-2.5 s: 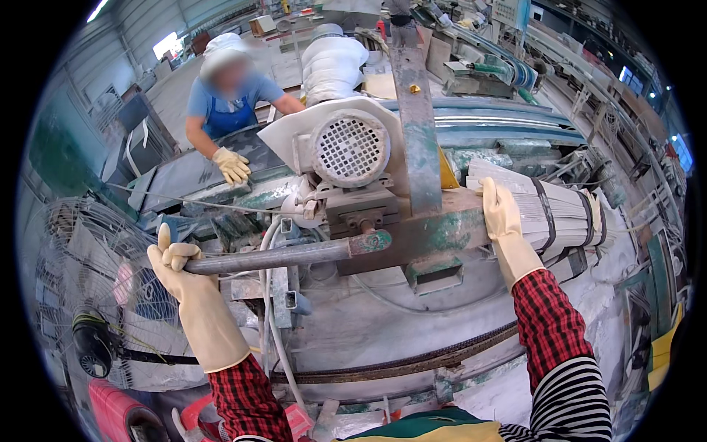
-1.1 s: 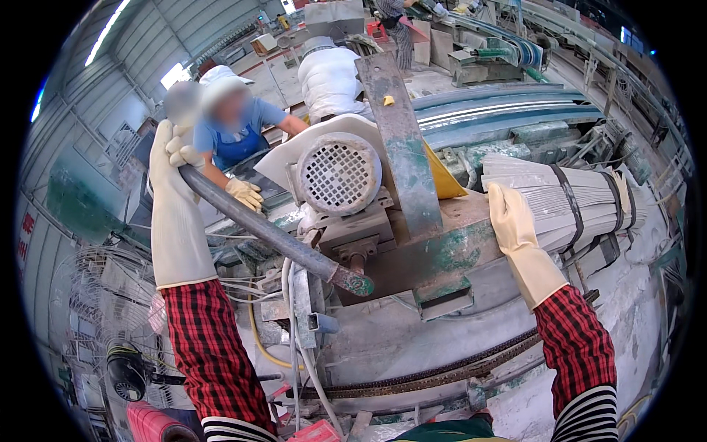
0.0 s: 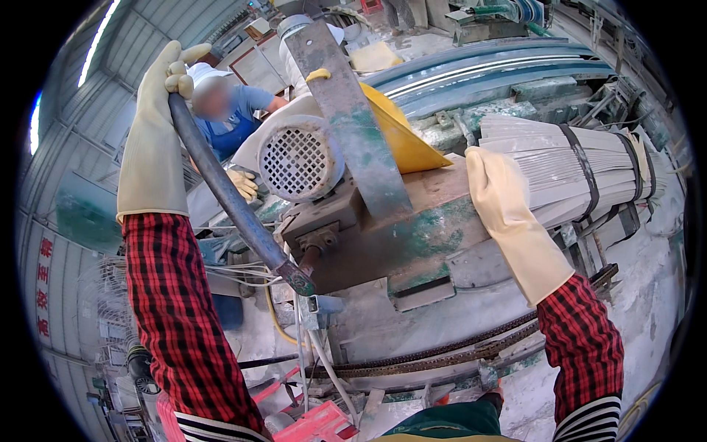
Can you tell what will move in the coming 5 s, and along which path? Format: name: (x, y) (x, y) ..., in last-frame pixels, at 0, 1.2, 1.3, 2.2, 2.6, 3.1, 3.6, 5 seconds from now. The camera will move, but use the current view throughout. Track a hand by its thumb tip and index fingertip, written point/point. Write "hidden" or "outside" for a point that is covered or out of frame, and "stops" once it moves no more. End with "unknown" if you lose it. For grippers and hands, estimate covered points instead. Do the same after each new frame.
grey metal pipe: (221, 186) hidden hidden (419, 180) (414, 206) (419, 258) (402, 294) (342, 320)
metal crank handle with green paint: (295, 277) hidden hidden (307, 260) (295, 255) (305, 235) (349, 216) (378, 236)
left hand: (177, 42)/(200, 46) outside/(409, 3) outside (554, 119)/(545, 115) (570, 182)/(558, 174) (530, 309)/(525, 303) (464, 347)/(469, 335) (283, 362)/(276, 356)
right hand: (476, 154)/(475, 165) (472, 153)/(472, 163) (472, 153)/(471, 163) (503, 153)/(489, 148) (534, 173)/(523, 168) (579, 218)/(553, 208) (362, 340)/(363, 345) (472, 164)/(468, 160)

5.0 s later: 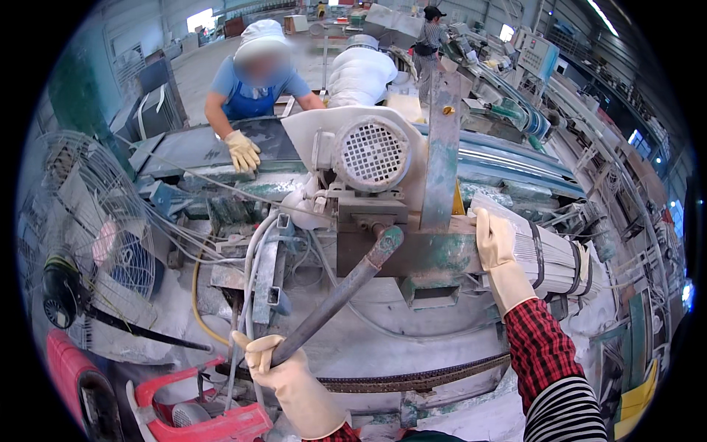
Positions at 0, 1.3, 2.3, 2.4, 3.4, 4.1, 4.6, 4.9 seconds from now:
grey metal pipe: (321, 314) (342, 132) (463, 235) (459, 236) (385, 306) (354, 314) (356, 323) (359, 325)
metal crank handle with green paint: (386, 246) (338, 262) (389, 229) (383, 229) (392, 244) (392, 248) (392, 253) (393, 256)
left hand: (239, 342)/(236, 333) (387, 9)/(397, 28) (547, 247)/(533, 246) (549, 251)/(535, 252) (421, 366)/(413, 360) (343, 381)/(354, 375) (311, 392)/(321, 383) (314, 387)/(325, 376)
right hand: (481, 218)/(476, 215) (482, 217)/(480, 222) (517, 237)/(507, 229) (532, 244)/(520, 234) (362, 344)/(370, 341) (330, 345)/(329, 335) (333, 347)/(322, 350) (337, 345)/(326, 345)

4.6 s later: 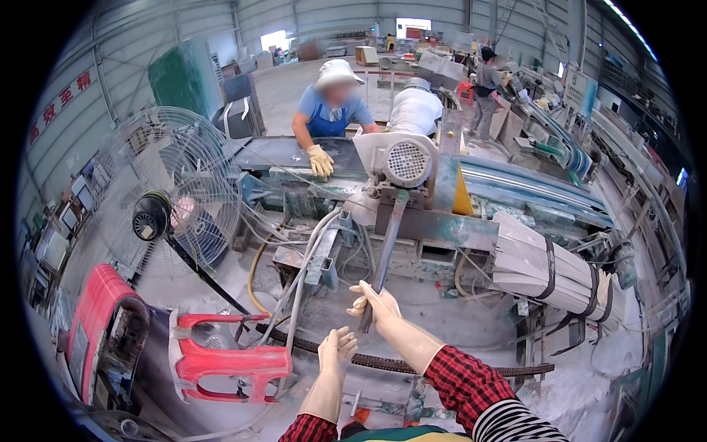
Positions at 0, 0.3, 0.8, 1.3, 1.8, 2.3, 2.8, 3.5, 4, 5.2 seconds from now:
grey metal pipe: (381, 271) (382, 271) (384, 270) (379, 333) outside outside outside hidden hidden (641, 333)
left hand: (336, 330)/(345, 329) (340, 322)/(350, 321) (332, 321)/(344, 321) (327, 325)/(338, 325) (385, 357)/(392, 363) (444, 434)/(437, 433) (491, 436)/(481, 433) (579, 435)/(573, 434) (586, 392)/(578, 395) (633, 315)/(626, 317)
right hand: (361, 283)/(353, 290) (364, 280)/(357, 286) (368, 279)/(362, 283) (367, 345)/(361, 350) outside outside outside unknown

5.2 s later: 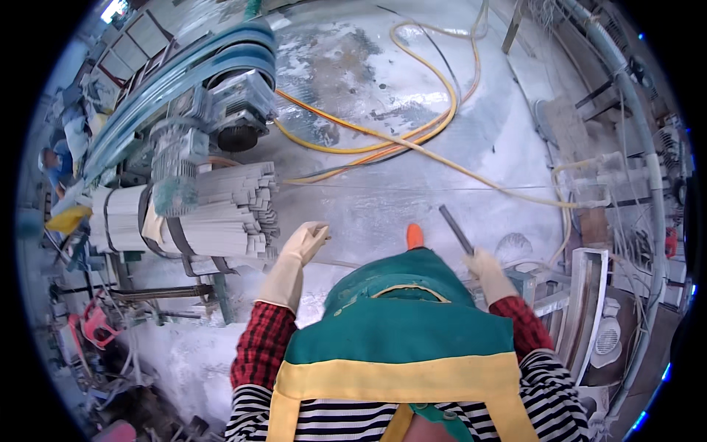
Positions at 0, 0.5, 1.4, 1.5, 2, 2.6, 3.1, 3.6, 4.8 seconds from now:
grey metal pipe: (462, 239) (474, 194) (443, 154) (451, 155) (503, 147) (495, 132) (445, 35) (404, 20) outside
left hand: (328, 229)/(326, 226) (340, 207)/(339, 209) (335, 198)/(339, 208) (333, 198)/(339, 209) (366, 106)/(363, 116) (345, 107)/(342, 119) (343, 22)/(345, 31) (298, 15)/(301, 21) (234, 20)/(240, 24)
right hand: (466, 256)/(471, 257) (475, 212)/(482, 218) (455, 163)/(461, 166) (463, 163)/(468, 164) (499, 152)/(504, 163) (495, 134)/(499, 145) (447, 39)/(456, 47) (412, 20)/(422, 23) outside

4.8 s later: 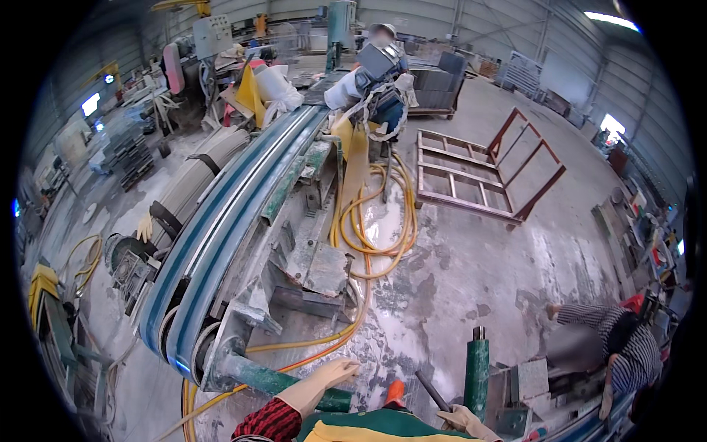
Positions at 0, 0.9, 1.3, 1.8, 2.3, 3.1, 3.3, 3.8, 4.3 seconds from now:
grey metal pipe: (439, 400) (428, 292) (472, 250) (466, 169) (435, 103) (415, 95) (414, 99) (403, 82) (407, 84)
left hand: (357, 368)/(357, 372) (345, 296)/(344, 305) (415, 216)/(412, 222) (416, 191)/(414, 196) (416, 164)/(414, 170) (423, 134)/(421, 139) (421, 132)/(418, 137) (412, 105)/(401, 106) (422, 89)/(403, 90)
right hand: (437, 413)/(442, 418) (434, 303)/(435, 308) (474, 258)/(474, 269) (471, 173)/(473, 183) (441, 109)/(441, 115) (429, 102)/(425, 107) (423, 107)/(421, 112) (403, 78)/(395, 83) (406, 85)/(399, 88)

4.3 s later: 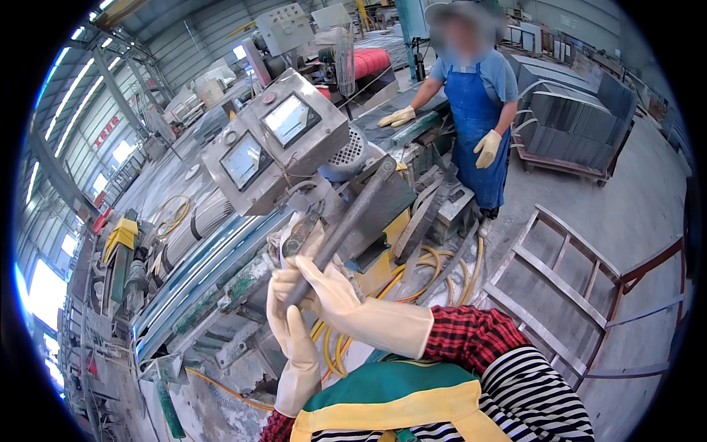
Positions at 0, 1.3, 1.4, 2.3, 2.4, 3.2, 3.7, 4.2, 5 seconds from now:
grey metal pipe: (331, 243) (375, 252) (376, 262) (408, 243) (413, 242) (442, 229) (476, 289) (442, 247) (372, 266)
left hand: (296, 310)/(286, 275) (343, 275)/(362, 274) (347, 270)/(372, 270) (406, 221)/(416, 212) (409, 221)/(421, 214) (402, 168)/(420, 172) (396, 169)/(412, 173) (397, 167)/(415, 173) (335, 291)/(352, 282)
right hand: (301, 261)/(290, 260) (357, 282)/(344, 288) (363, 288)/(349, 291) (409, 291)/(405, 298) (421, 289)/(417, 297) (458, 271)/(461, 271) (483, 322)/(488, 324) (458, 287)/(460, 295) (367, 305)/(351, 318)

